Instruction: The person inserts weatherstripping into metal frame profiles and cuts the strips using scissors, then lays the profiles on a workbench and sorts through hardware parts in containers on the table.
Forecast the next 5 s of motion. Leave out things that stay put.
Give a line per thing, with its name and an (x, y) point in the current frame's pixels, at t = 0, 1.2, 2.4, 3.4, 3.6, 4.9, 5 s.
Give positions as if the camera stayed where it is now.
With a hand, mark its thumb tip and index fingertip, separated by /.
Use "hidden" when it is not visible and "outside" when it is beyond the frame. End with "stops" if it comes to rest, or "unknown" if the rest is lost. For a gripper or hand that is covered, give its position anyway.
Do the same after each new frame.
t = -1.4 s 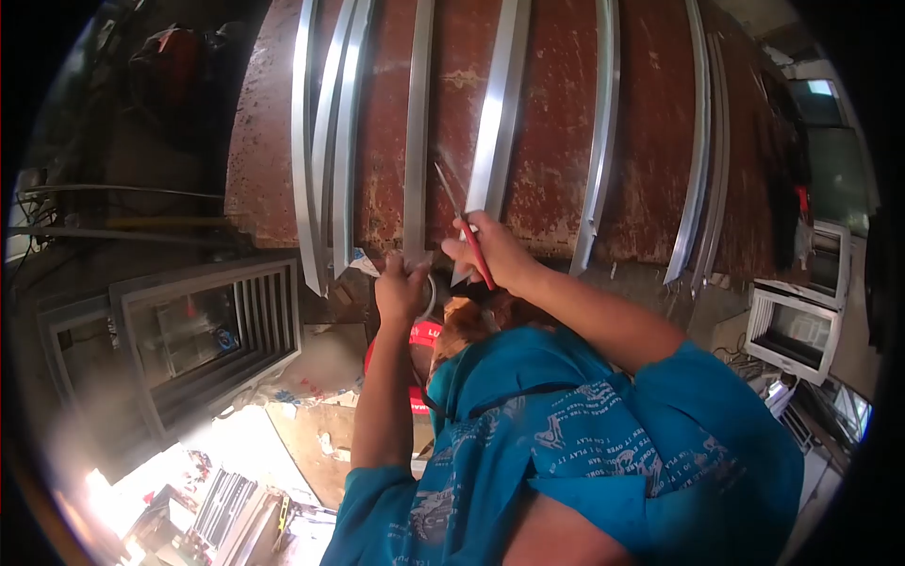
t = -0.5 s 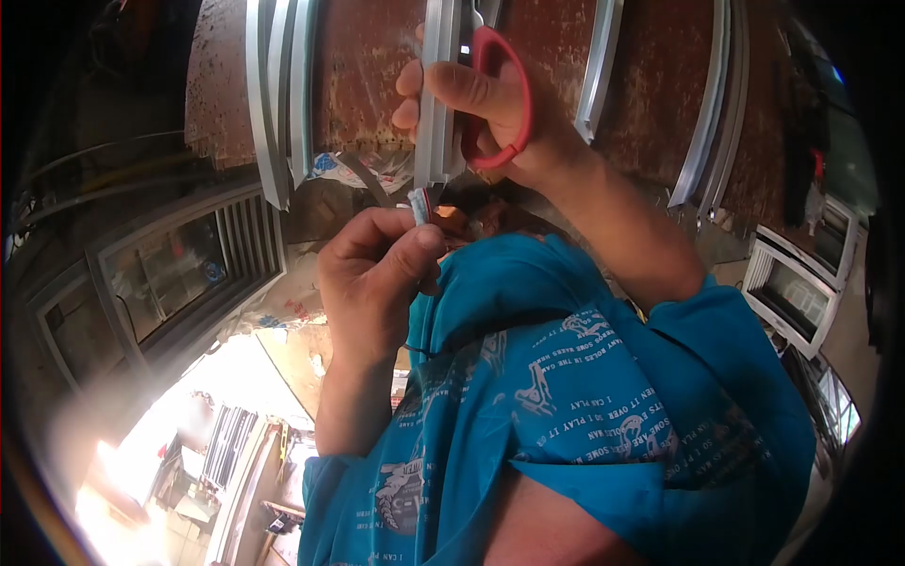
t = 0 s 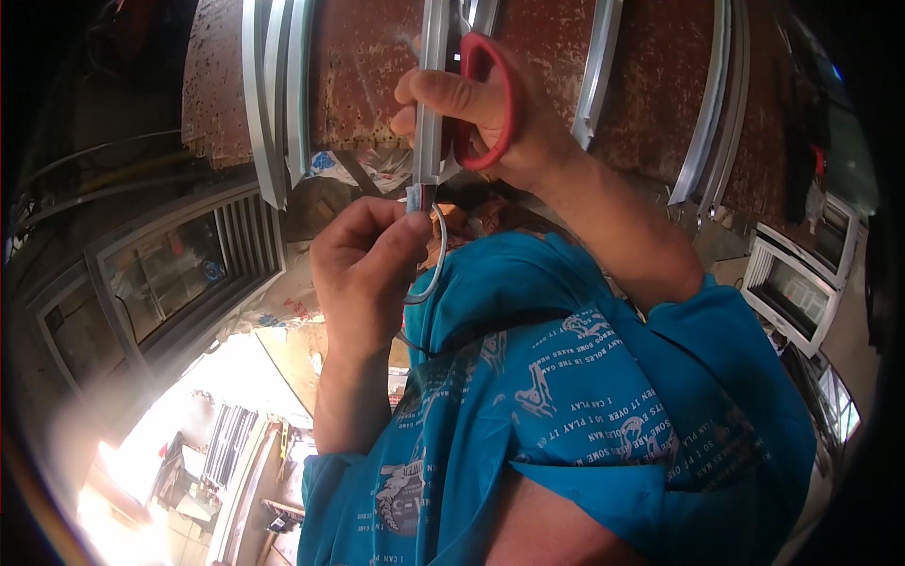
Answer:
red-handled scissors: (482, 88) (430, 112) (456, 83) (458, 66) (456, 83) (448, 164) (448, 150)
aluminium frame profile: (434, 64) (405, 83) (410, 118) (420, 61) (423, 74) outside outside
grey weatherstrip: (420, 201) (388, 212) (418, 211) (396, 322) (440, 325) (423, 233) (422, 242)
left hand: (410, 214)/(414, 224) (390, 232)/(407, 252) (389, 265)/(386, 266) (259, 411)/(257, 391) (360, 332)/(357, 294) (416, 244)/(437, 260) (412, 265)/(435, 279)
right hand: (423, 85)/(413, 82) (380, 124)/(389, 115) (382, 64)/(386, 61) (402, 78)/(406, 57) (407, 100)/(412, 85) (405, 183)/(422, 155) (406, 167)/(421, 147)

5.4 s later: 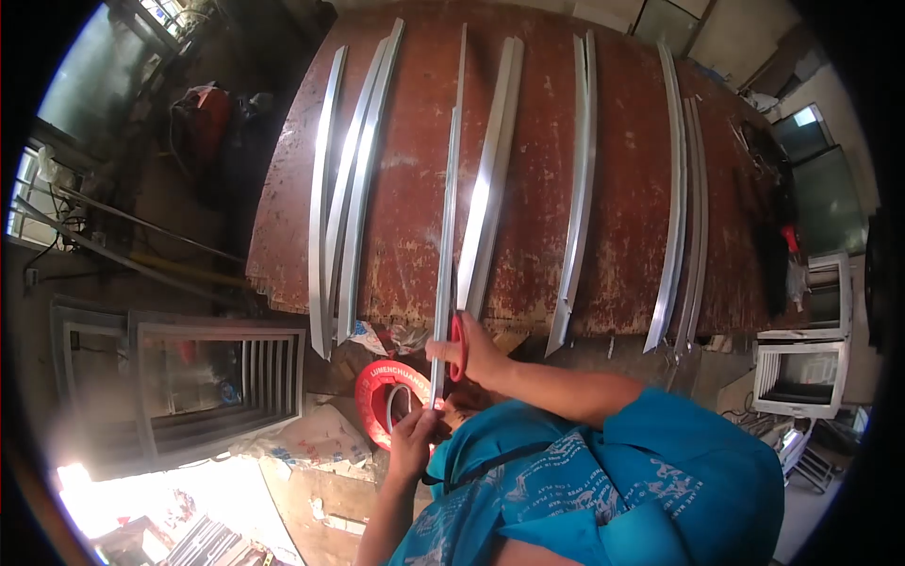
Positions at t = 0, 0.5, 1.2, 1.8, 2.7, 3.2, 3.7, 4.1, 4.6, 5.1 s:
red-handled scissors: (458, 340) (455, 342) (449, 351) (450, 352) (455, 290) (422, 311) (458, 301) (469, 333) (452, 346) (441, 351)
aluminium frame profile: (452, 191) (444, 198) (435, 302) (443, 190) (425, 266) (392, 289) (440, 265) (451, 204) (444, 203) (434, 204)
grey weatherstrip: (434, 396) (431, 404) (428, 401) (426, 414) (422, 381) (425, 520) (409, 502) (447, 383) (429, 396) (421, 398)
left hand: (429, 410)/(444, 419) (422, 417)/(440, 423) (424, 415)/(435, 428) (421, 430)/(429, 436) (373, 468)/(376, 467) outside (234, 511)/(217, 481) (437, 399)/(442, 393) (425, 401)/(435, 413) (422, 408)/(429, 419)
right hand: (428, 344)/(441, 327) (425, 349)/(439, 334) (420, 358)/(433, 345) (420, 354)/(432, 341) (411, 292)/(413, 276) (384, 321)/(381, 306) (425, 309)/(431, 296) (437, 344)/(446, 329) (420, 350)/(437, 337) (412, 357)/(429, 344)

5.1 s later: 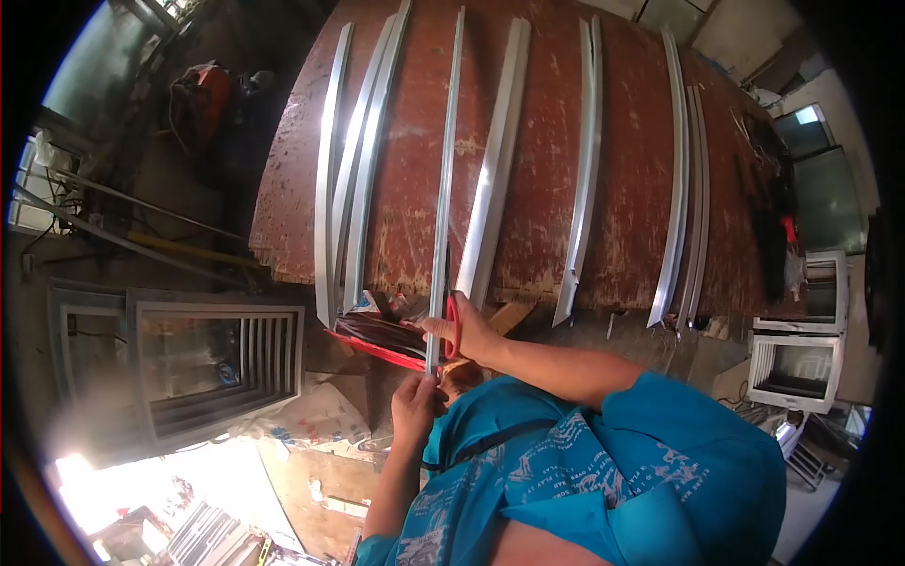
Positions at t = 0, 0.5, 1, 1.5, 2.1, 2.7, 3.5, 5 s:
red-handled scissors: (452, 317) (439, 323) (435, 364) (420, 380) (401, 367) (463, 287) (424, 247) (579, 261)
aluminium frame profile: (447, 170) (437, 172) (401, 273) (385, 280) (394, 277) (458, 267) (405, 168) (383, 110)
grey weatherstrip: (431, 365) (420, 366) (384, 371) (364, 368) (382, 376) (410, 374) (338, 376) (338, 376)
narrow pair of aluminium profiles: (588, 163) (588, 163) (588, 163) (588, 163) (588, 163) (588, 163) (588, 163) (585, 189)
left hand: (433, 375)/(439, 386) (416, 374)/(416, 384) (388, 379)/(379, 381) (369, 377)/(361, 381) (387, 377)/(376, 385) (451, 383)/(435, 348) (424, 355)/(422, 339) (486, 318)/(469, 275)
right hand: (423, 321)/(439, 310) (411, 328)/(430, 318) (441, 374)/(430, 357) (423, 377)/(423, 394) (414, 386)/(407, 385) (436, 275)/(434, 283) (402, 260)/(402, 254) (566, 258)/(580, 257)

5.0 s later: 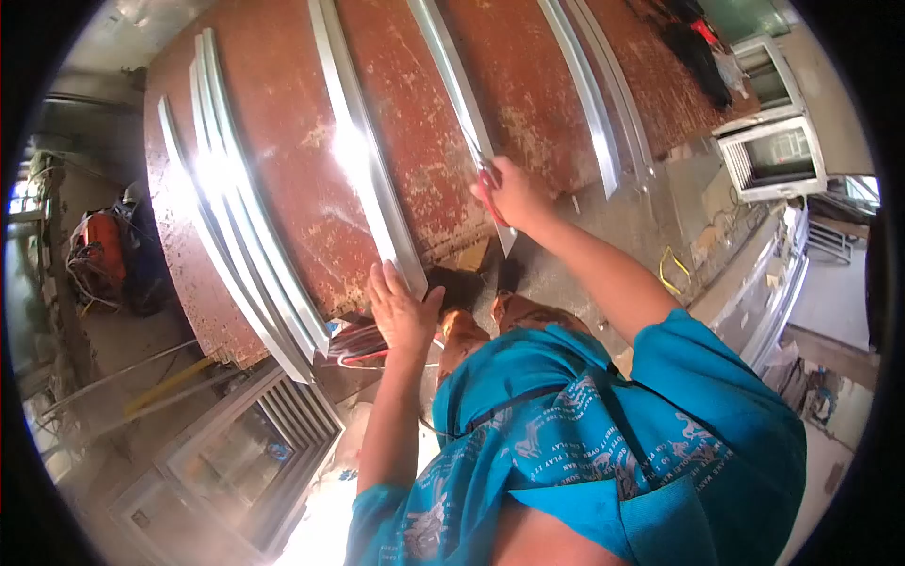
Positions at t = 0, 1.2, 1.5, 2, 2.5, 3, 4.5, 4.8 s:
red-handled scissors: (488, 184) (405, 217) (508, 211) (633, 180) (670, 98) (687, 80) stops
wide pair of aluminium profiles: (359, 149) (312, 128) (374, 105) (390, 63) (390, 63) (390, 63) hidden hidden
narrow pair of aluminium profiles: (460, 99) (440, 42) (440, 42) (440, 42) (440, 42) (440, 42) hidden hidden
left hand: (432, 291)/(387, 263) (386, 274)/(373, 267) (455, 240)/(435, 234) (588, 181)/(571, 141) (671, 218)/(666, 212) (726, 167)/(717, 157) (711, 72)/(696, 58) (729, 39)/(724, 27)
right hand: (473, 186)/(491, 174) (427, 214)/(430, 190) (535, 206)/(542, 180) (683, 176)/(681, 174) (718, 105)/(716, 102) (835, 154)/(844, 143) (816, 97)/(815, 92) (811, 80)/(807, 73)

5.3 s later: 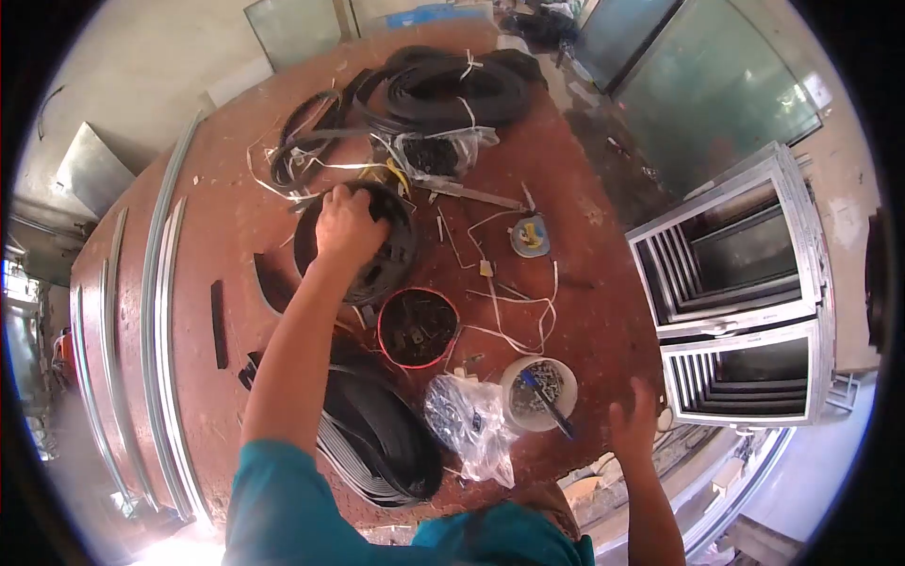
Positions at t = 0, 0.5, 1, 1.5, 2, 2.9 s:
small dark hardware part: hidden hidden (291, 245) (305, 239) (318, 234) hidden
left hand: (378, 225)/(362, 197) (376, 243)/(382, 220) (273, 221)/(294, 236) (356, 231)/(355, 225) (332, 212)/(329, 213) (365, 329)/(367, 318)

